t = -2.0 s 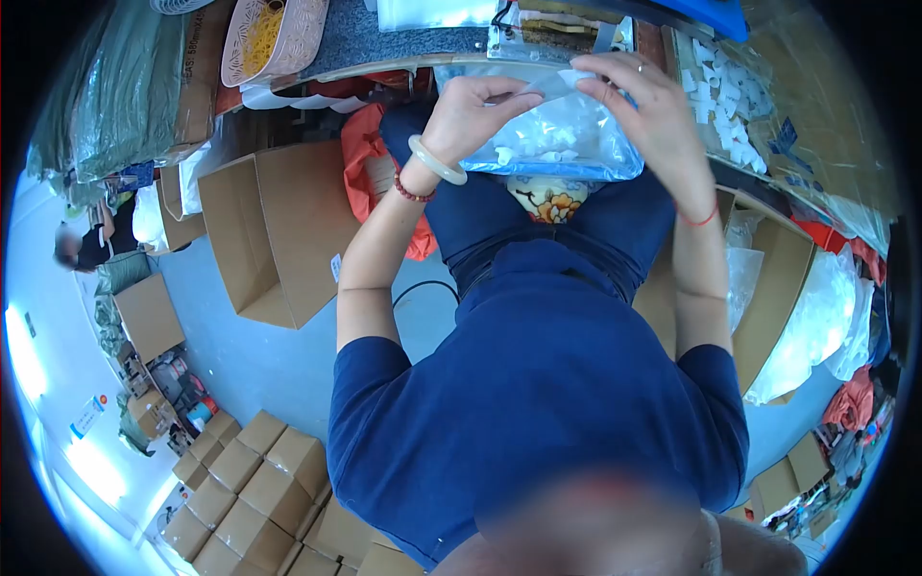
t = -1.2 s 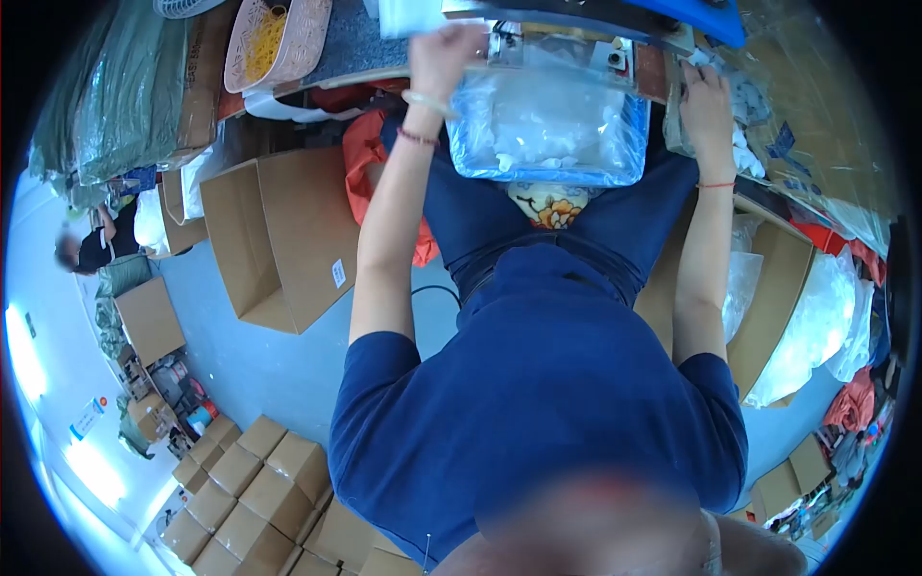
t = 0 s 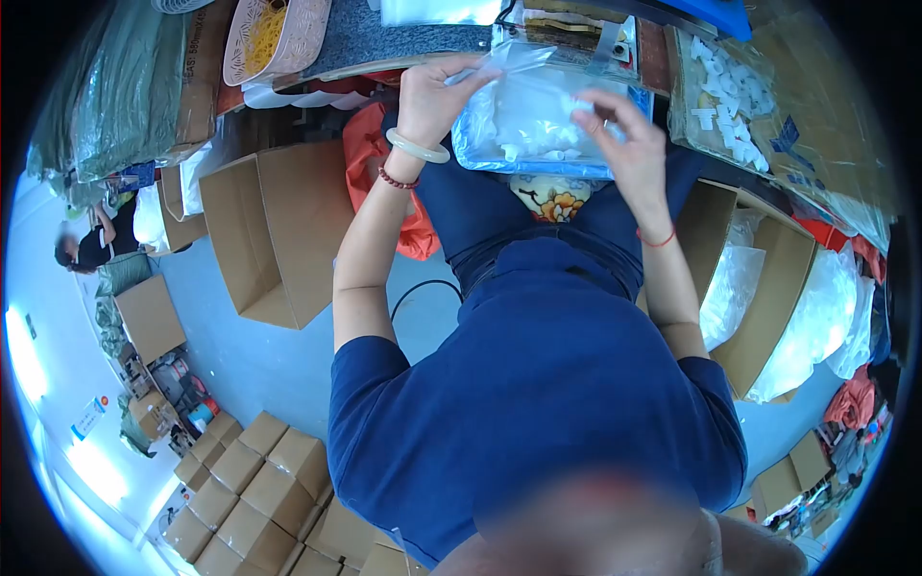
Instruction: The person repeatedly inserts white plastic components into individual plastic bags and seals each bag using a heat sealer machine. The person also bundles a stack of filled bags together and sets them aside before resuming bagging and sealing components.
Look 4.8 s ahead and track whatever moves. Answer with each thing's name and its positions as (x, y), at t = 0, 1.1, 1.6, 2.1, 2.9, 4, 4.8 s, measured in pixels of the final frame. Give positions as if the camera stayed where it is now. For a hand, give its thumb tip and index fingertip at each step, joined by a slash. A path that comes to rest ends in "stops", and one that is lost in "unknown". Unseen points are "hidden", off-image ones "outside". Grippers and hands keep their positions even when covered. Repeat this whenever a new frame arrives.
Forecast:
clear plastic pouch: (504, 65) (565, 89) (558, 81) hidden hidden hidden hidden
clear plastic pouch: hidden hidden (424, 43) (524, 80) (560, 116) (561, 85) hidden
white plastic spout: hidden hidden (715, 82) (566, 71) (584, 90) hidden hidden
clear plastic pouch: hidden hidden hidden hidden hidden (433, 42) (551, 103)
white plastic spout: hidden hidden hidden hidden hidden (710, 71) (582, 80)
left hand: (492, 74)/(484, 62) (547, 62)/(552, 65) (448, 60)/(450, 47) (519, 87)/(519, 74) (561, 120)/(564, 119) (450, 57)/(454, 47) (545, 114)/(547, 111)
right hand: (576, 120)/(580, 101) (702, 95)/(705, 87) (707, 85)/(714, 79) (574, 89)/(572, 60) (589, 98)/(582, 76) (696, 73)/(717, 64) (594, 85)/(590, 59)

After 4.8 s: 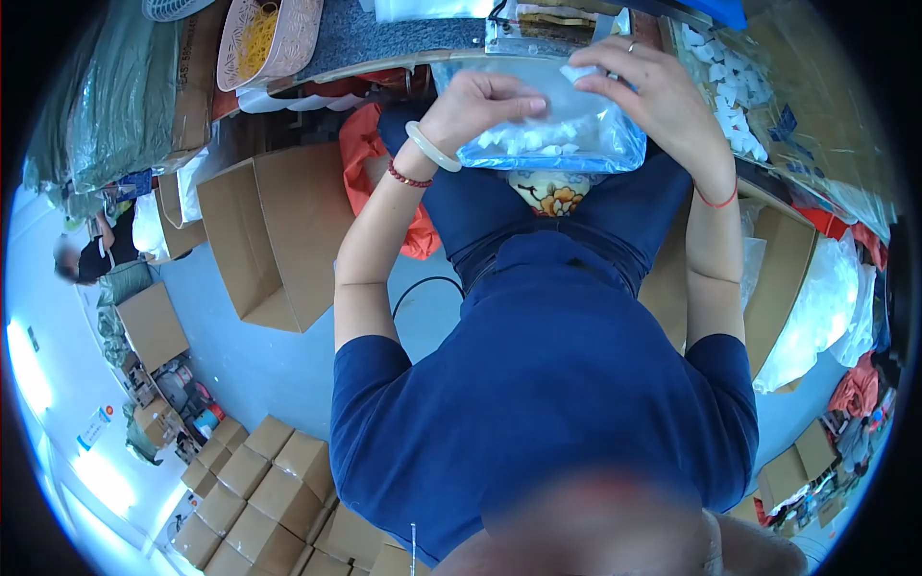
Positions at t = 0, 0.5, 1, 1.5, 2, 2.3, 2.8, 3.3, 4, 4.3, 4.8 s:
clear plastic pouch: (547, 98) (572, 93) (579, 91) (565, 72) (564, 73) (564, 73) hidden hidden hidden hidden hidden
white plastic spout: (578, 73) (581, 49) (589, 46) (568, 19) hidden hidden hidden hidden hidden hidden hidden
clear plastic pouch: hidden hidden hidden hidden hidden hidden (417, 42) (420, 45) (532, 74) (538, 89) (563, 70)
white plastic spout: hidden hidden hidden hidden hidden hidden (697, 68) (545, 106) (599, 65) (579, 77) (564, 15)
left hand: (542, 108)/(544, 106) (547, 86)/(561, 89) (559, 86)/(570, 88) (550, 57)/(564, 61) (540, 66)/(542, 65) (471, 30)/(455, 4) (435, 48)/(437, 39) (436, 49)/(435, 41) (518, 90)/(512, 79) (536, 104)/(535, 95) (546, 44)/(559, 50)
right hand: (590, 78)/(585, 52) (614, 53)/(613, 33) (611, 46)/(608, 31) (642, 49)/(646, 29) (701, 54)/(703, 38) (693, 52)/(696, 36) (682, 75)/(691, 55) (540, 114)/(539, 102) (596, 85)/(597, 61) (593, 83)/(591, 58) (681, 59)/(682, 45)

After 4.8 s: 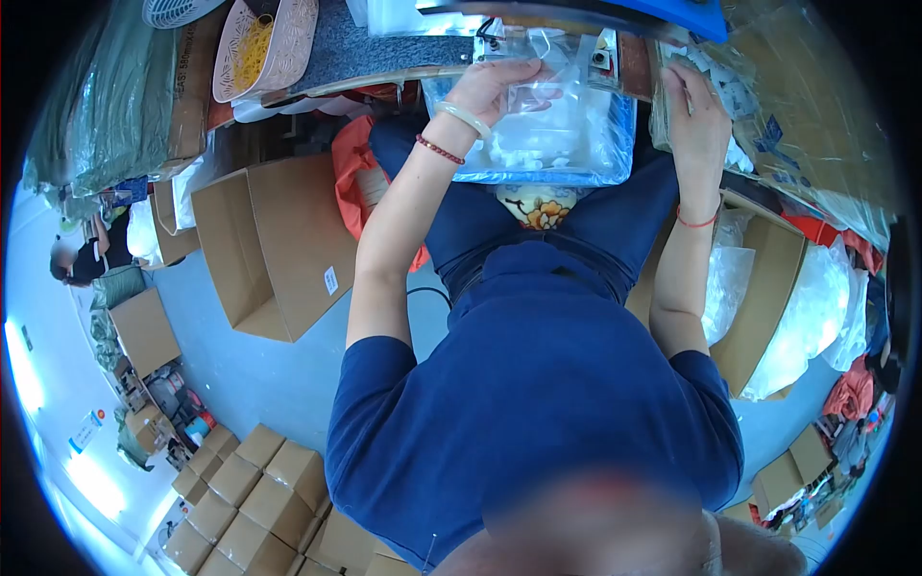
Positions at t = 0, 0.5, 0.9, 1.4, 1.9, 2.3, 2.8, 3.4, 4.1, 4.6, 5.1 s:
clear plastic pouch: hidden hidden (427, 24) (410, 71) (516, 92) (549, 90) (543, 88) hidden hidden hidden hidden
white plastic spout: hidden hidden (685, 72) (605, 100) (551, 80) (546, 34) hidden hidden hidden hidden hidden
clear plastic pouch: hidden hidden hidden hidden hidden hidden hidden (417, 51) (431, 42) (469, 79) (528, 111)
white plastic spout: hidden hidden hidden hidden hidden hidden hidden (640, 96) (563, 89) (551, 119) (558, 94)
left hand: (530, 61)/(544, 66) (431, 6)/outside (446, 33)/(420, 8) (431, 73)/(429, 65) (513, 106)/(513, 95) (535, 67)/(550, 70) (455, 37)/(441, 20) (433, 63)/(433, 54) (440, 64)/(440, 55) (462, 90)/(460, 80) (525, 122)/(529, 117)
right hand: (664, 74)/(666, 60) (674, 67)/(671, 48) (677, 70)/(683, 57) (607, 110)/(606, 87) (558, 86)/(554, 61) (679, 61)/(682, 53) (676, 71)/(688, 64) (637, 103)/(646, 85) (557, 106)/(560, 84) (546, 132)/(549, 112) (563, 104)/(557, 79)

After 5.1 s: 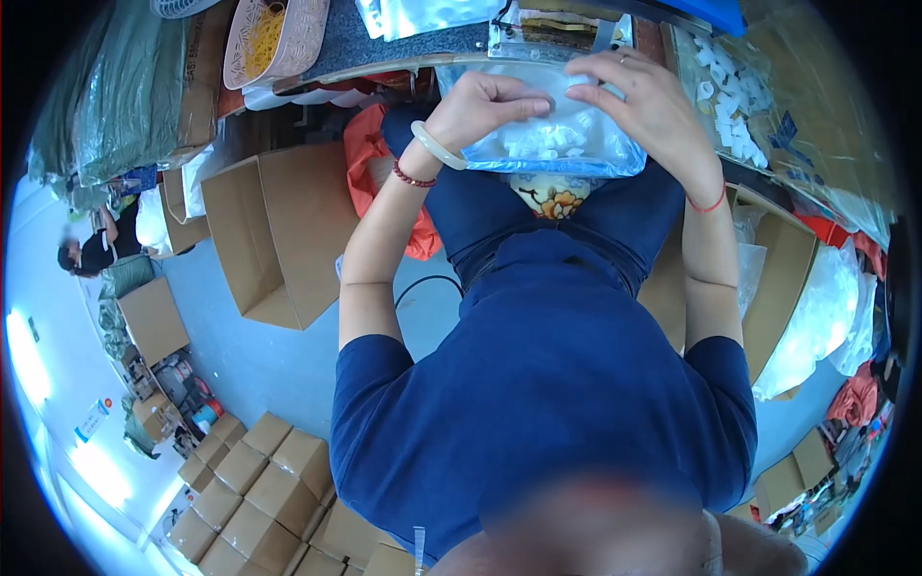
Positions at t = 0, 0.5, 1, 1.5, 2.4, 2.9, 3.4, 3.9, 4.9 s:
clear plastic pouch: (545, 98) (567, 77) (561, 75) hidden hidden hidden hidden hidden hidden
clear plastic pouch: hidden hidden (437, 28) (455, 57) (532, 78) (566, 92) (562, 82) (558, 82) hidden
white plastic spout: hidden hidden (715, 84) (582, 95) (585, 58) (575, 50) hidden hidden hidden
clear plastic pouch: hidden hidden hidden hidden hidden hidden hidden (427, 49) (557, 114)
white plastic spout: hidden hidden hidden hidden hidden hidden hidden (713, 76) (578, 80)
left hand: (542, 109)/(546, 105) (556, 43)/(568, 50) (479, 57)/(473, 30) (468, 61)/(465, 57) (519, 88)/(520, 77) (547, 88)/(558, 91) (536, 51)/(549, 57) (450, 59)/(453, 51) (543, 121)/(553, 121)
right hand: (581, 91)/(575, 66) (707, 82)/(708, 76) (711, 81)/(718, 68) (580, 105)/(581, 85) (588, 76)/(593, 46) (615, 60)/(614, 40) (692, 64)/(693, 45) (723, 86)/(723, 66) (578, 96)/(569, 73)

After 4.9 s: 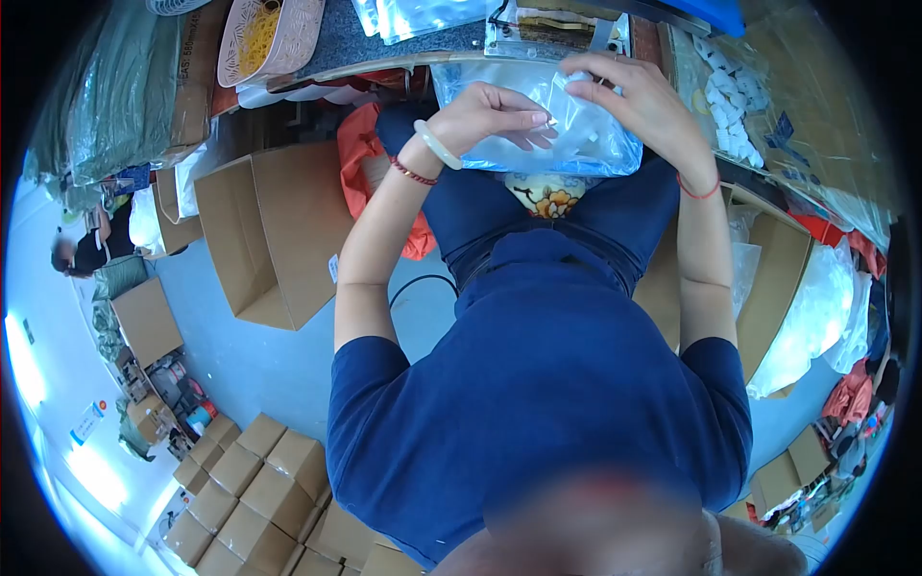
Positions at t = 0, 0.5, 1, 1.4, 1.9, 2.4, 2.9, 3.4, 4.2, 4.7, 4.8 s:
clear plastic pouch: (555, 112) (558, 77) (557, 78) hidden hidden hidden hidden hidden hidden hidden hidden
clear plastic pouch: hidden hidden (430, 42) (500, 64) (544, 107) (561, 78) (555, 78) hidden hidden hidden hidden
white plastic spout: hidden hidden (720, 77) (575, 70) (570, 81) hidden hidden hidden hidden hidden hidden
clear plastic pouch: hidden hidden hidden hidden hidden hidden (432, 39) (519, 69) (557, 82) stops
white plastic spout: hidden hidden hidden hidden hidden hidden (710, 75) (572, 57) hidden hidden hidden
clear plastic pouch: hidden hidden hidden hidden hidden hidden (390, 8) (390, 8) (390, 8) (393, 33) (385, 37)
left hand: (541, 120)/(550, 120) (534, 56)/(541, 57) (453, 56)/(455, 42) (480, 77)/(478, 68) (542, 111)/(548, 109) (547, 56)/(556, 56) (457, 63)/(460, 51) (505, 88)/(504, 75) (544, 54)/(554, 57) (460, 64)/(455, 36) (444, 54)/(446, 38)
right hand: (576, 95)/(568, 71) (694, 81)/(696, 67) (719, 74)/(724, 68) (569, 84)/(574, 60) (574, 88)/(570, 68) (688, 87)/(688, 69) (711, 83)/(720, 67) (579, 75)/(582, 49) (691, 71)/(691, 48) (703, 66)/(713, 60) (699, 59)/(712, 56)

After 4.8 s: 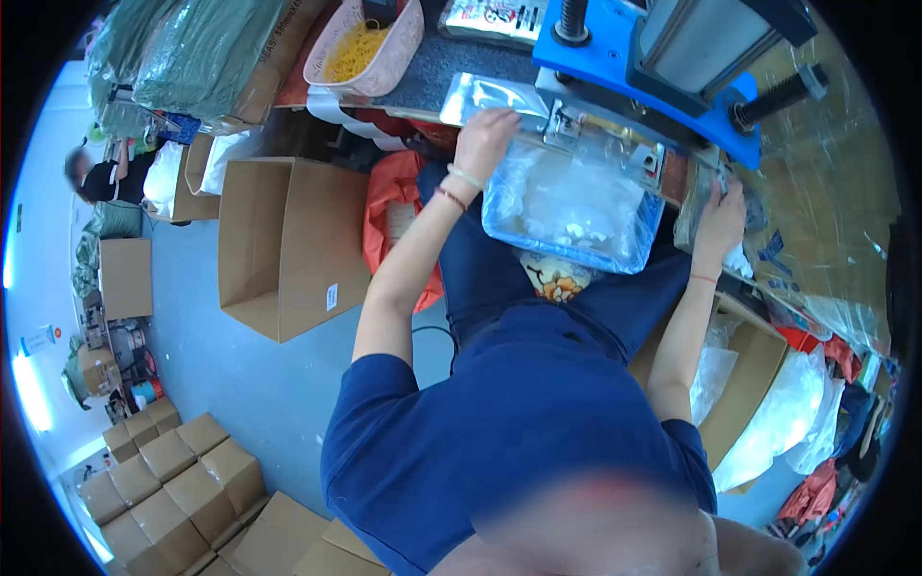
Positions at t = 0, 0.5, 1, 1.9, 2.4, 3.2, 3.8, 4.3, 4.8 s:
clear plastic pouch: (493, 104) (509, 121) (506, 117) (583, 177) (597, 204) (602, 182) (605, 175) hidden hidden
white plastic spout: hidden (707, 193) (612, 211) (613, 171) (617, 178) (618, 135) hidden hidden hidden
left hand: (513, 131)/(520, 118) (517, 126)/(518, 120) (511, 127)/(516, 116) (576, 188)/(575, 181) (589, 202)/(592, 205) (601, 162)/(608, 167) (571, 164)/(573, 165) (490, 144)/(488, 147) (490, 177)/(477, 174)
right hand: (716, 180)/(728, 178) (700, 198)/(708, 186) (609, 215)/(613, 199) (618, 183)/(622, 162) (620, 195)/(621, 165) (671, 197)/(681, 171) (673, 239)/(675, 224) (658, 191)/(675, 183) (658, 226)/(660, 225)

